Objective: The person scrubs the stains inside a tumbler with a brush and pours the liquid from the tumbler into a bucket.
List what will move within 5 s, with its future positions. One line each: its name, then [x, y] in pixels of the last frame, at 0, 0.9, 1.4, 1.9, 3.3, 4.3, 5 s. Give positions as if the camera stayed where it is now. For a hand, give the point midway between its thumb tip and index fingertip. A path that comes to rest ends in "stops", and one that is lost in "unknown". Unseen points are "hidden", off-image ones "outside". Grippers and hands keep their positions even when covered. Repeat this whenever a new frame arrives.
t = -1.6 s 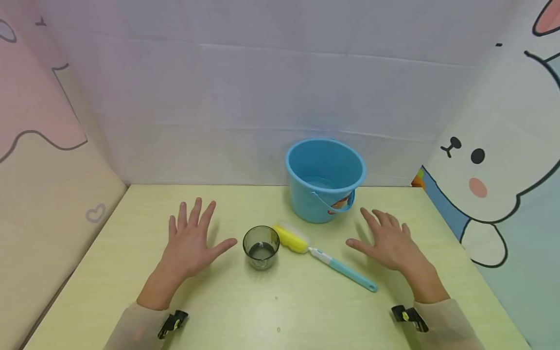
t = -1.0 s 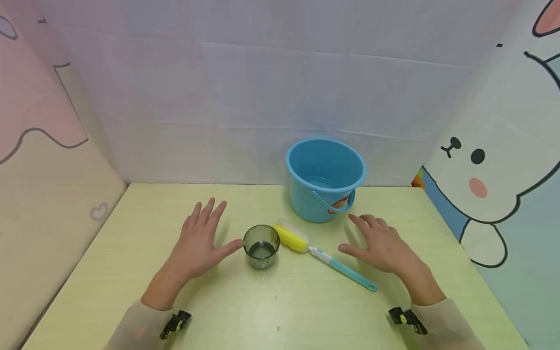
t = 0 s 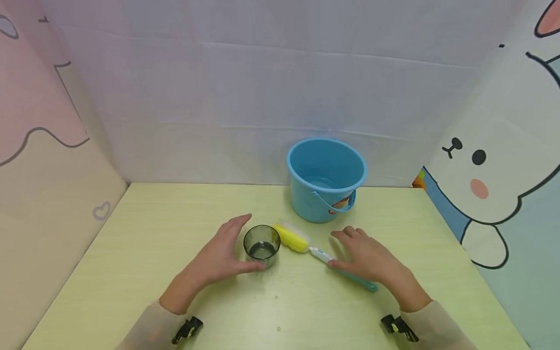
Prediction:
smoky gray glass tumbler: [262, 246] [262, 246] [262, 245] [262, 245] [272, 248] [279, 248] [281, 247]
yellow sponge brush with teal handle: [322, 256] [322, 255] [322, 249] [329, 239] [333, 218] [314, 215] [301, 216]
left hand: [256, 240] [262, 246] [261, 247] [261, 247] [270, 247] [279, 247] [281, 247]
right hand: [328, 250] [326, 263] [329, 256] [335, 246] [338, 222] [323, 216] [307, 215]

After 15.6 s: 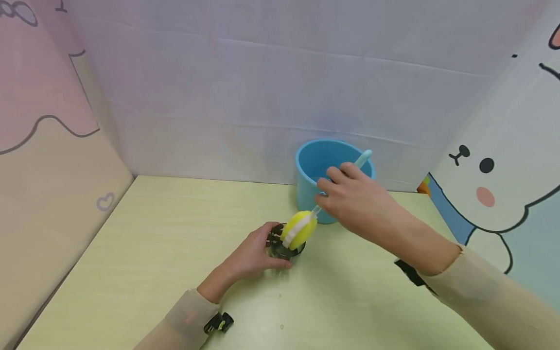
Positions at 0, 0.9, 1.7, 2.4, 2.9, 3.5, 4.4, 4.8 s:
yellow sponge brush with teal handle: [324, 203] [325, 207] [313, 207] [317, 201] [326, 199] [333, 201] [325, 208] [317, 208]

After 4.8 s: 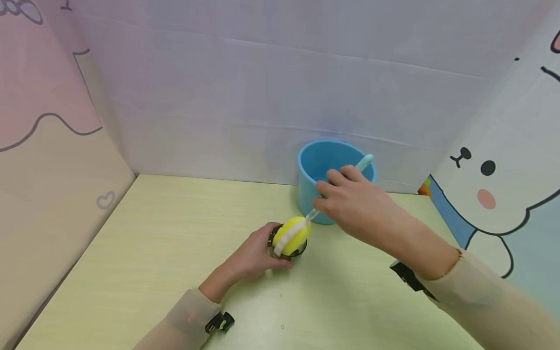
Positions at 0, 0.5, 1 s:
yellow sponge brush with teal handle: [319, 208] [319, 201] [329, 197]

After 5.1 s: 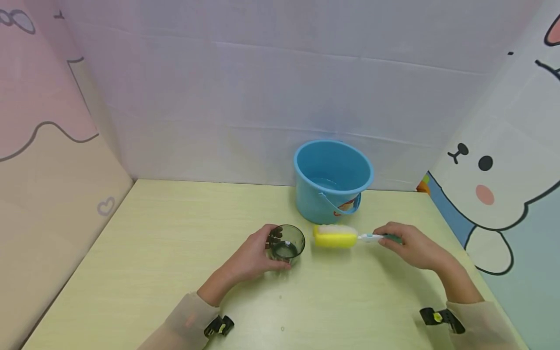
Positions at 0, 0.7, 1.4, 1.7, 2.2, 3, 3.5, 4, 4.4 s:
yellow sponge brush with teal handle: [367, 237] [364, 245] stops
right hand: [375, 239] [369, 246] [367, 249] [366, 249] [370, 240] [379, 187] [377, 162] [371, 157] [368, 157]

